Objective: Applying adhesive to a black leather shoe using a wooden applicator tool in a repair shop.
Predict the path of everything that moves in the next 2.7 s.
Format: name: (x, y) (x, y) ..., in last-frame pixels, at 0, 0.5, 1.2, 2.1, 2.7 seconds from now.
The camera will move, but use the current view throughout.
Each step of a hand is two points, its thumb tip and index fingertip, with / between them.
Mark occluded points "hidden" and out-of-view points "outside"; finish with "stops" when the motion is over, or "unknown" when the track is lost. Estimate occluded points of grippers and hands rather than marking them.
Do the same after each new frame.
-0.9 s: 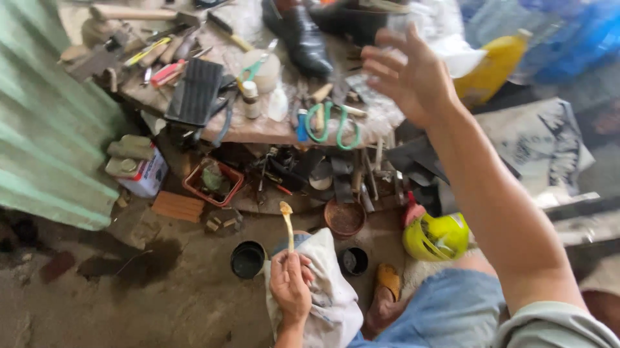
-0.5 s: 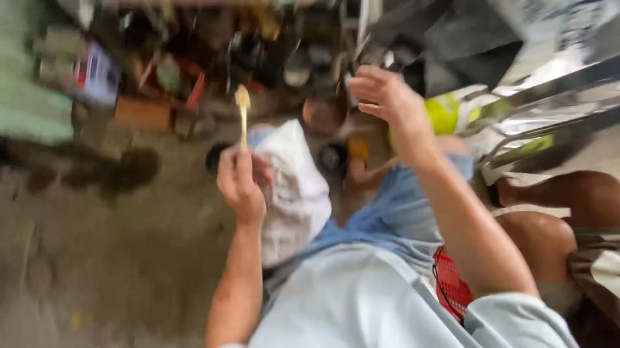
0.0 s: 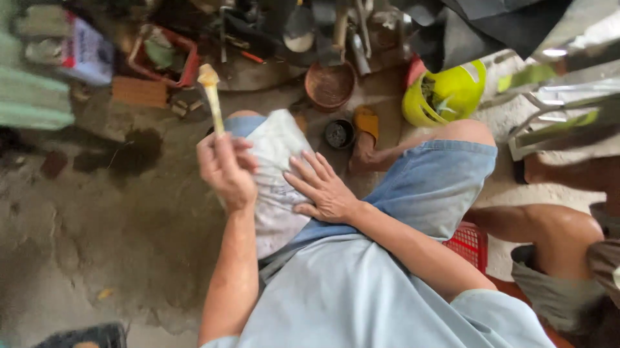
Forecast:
pale yellow glue applicator brush: (214, 104) (201, 118) (220, 111) (241, 98) (261, 99)
small black round can: (339, 133) (339, 133) (336, 132) (337, 136) (336, 102)
left hand: (219, 139)/(228, 137) (207, 146)/(210, 139) (222, 139)/(219, 133) (237, 127)/(235, 124) (242, 133)/(253, 130)
right hand: (291, 212)/(283, 175) (344, 135)/(354, 127) (335, 152)/(342, 118) (333, 156)/(341, 120) (333, 127)/(350, 69)

